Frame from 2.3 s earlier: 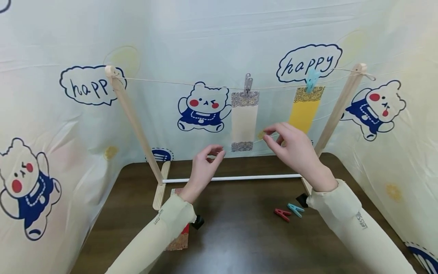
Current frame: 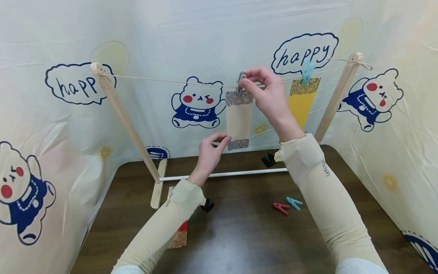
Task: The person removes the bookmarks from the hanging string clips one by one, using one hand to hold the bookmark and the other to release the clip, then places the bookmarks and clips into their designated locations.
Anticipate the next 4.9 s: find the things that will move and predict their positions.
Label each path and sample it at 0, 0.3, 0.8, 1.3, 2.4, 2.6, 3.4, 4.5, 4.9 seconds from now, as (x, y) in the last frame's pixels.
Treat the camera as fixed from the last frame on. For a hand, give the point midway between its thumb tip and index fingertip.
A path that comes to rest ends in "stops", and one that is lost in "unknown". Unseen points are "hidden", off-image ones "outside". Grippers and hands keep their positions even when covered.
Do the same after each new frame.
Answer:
cream bookmark with patterned ends: (239, 120) (239, 120) (238, 122) (237, 124) (230, 135) (229, 139) (223, 151) (206, 169) (199, 177)
gray clothespin: (241, 83) (240, 83) (246, 73) (251, 71) (259, 97) (262, 102) (265, 130) (275, 166) (275, 175)
left hand: (224, 137) (224, 137) (222, 139) (222, 141) (215, 152) (214, 155) (208, 168) (192, 187) (185, 194)
right hand: (235, 78) (239, 78) (245, 67) (253, 66) (261, 93) (263, 99) (264, 129) (272, 165) (270, 174)

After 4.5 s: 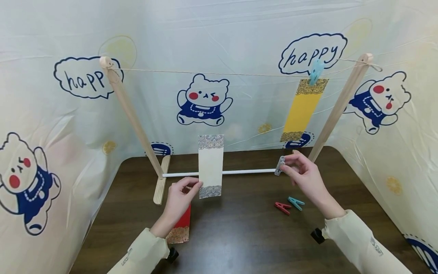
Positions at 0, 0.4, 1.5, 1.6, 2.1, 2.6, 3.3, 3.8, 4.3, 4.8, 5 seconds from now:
cream bookmark with patterned ends: (211, 167) (201, 174) (191, 197) (190, 199) (187, 206) (184, 210) (182, 208) (182, 209) stops
gray clothespin: (280, 165) (279, 174) (273, 190) (273, 191) (272, 193) (271, 194) (269, 197) (264, 200) stops
left hand: (196, 184) (188, 191) (177, 207) (177, 209) (174, 218) (170, 223) (169, 220) (169, 218) (171, 215) (175, 207) (180, 202)
right hand: (276, 164) (274, 173) (266, 188) (266, 189) (266, 192) (265, 192) (262, 195) (257, 199) (258, 200) (260, 195) (261, 193)

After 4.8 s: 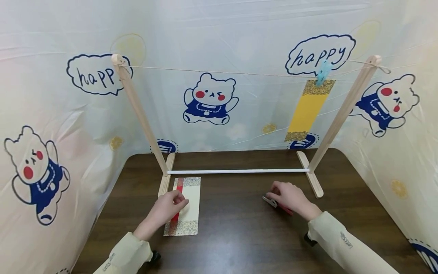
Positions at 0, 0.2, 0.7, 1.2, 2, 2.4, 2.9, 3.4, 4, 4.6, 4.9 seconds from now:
left hand: (179, 204) (184, 199) (203, 182) (216, 170) (243, 150) (254, 142) (268, 134) (280, 128) (289, 128) stops
right hand: (263, 195) (264, 193) (273, 179) (287, 164) (300, 135) (307, 120) (325, 91) (326, 71) (321, 67) stops

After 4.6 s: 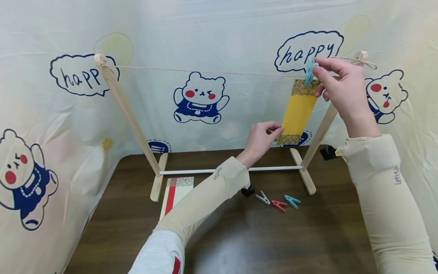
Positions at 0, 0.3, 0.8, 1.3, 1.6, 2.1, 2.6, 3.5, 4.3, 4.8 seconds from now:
yellow bookmark with patterned ends: (298, 113) (298, 113) (297, 116) (295, 118) (292, 118) (283, 120) (277, 123) (266, 135) (251, 147) (242, 155)
light blue clothespin: (311, 73) (311, 74) (311, 71) (315, 62) (315, 61) (311, 72) (302, 91) (294, 116) (287, 139) (281, 150)
left hand: (279, 128) (279, 128) (277, 130) (276, 132) (272, 133) (264, 135) (260, 137) (250, 149) (235, 162) (227, 170)
right hand: (308, 64) (309, 64) (310, 63) (316, 54) (317, 54) (311, 66) (302, 86) (292, 114) (285, 138) (278, 149)

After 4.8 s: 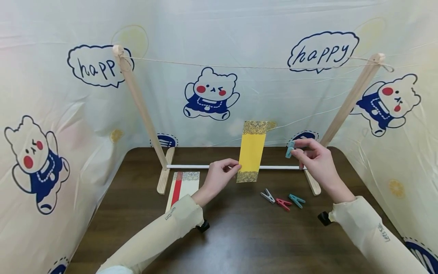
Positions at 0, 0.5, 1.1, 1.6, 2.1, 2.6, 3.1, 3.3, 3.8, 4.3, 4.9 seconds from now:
yellow bookmark with patterned ends: (252, 152) (241, 161) (228, 173) (220, 180) (207, 190) (201, 197) (197, 198) stops
light blue clothespin: (290, 149) (281, 161) (274, 172) (267, 182) (264, 188) (264, 193) (263, 194) (263, 194) (263, 195) (262, 197) (263, 200)
left hand: (235, 167) (226, 176) (213, 187) (205, 194) (193, 202) (185, 204) (181, 206) (180, 205) (179, 205) (177, 207) (176, 207)
right hand: (287, 148) (276, 160) (268, 170) (260, 180) (257, 187) (256, 191) (255, 192) unknown

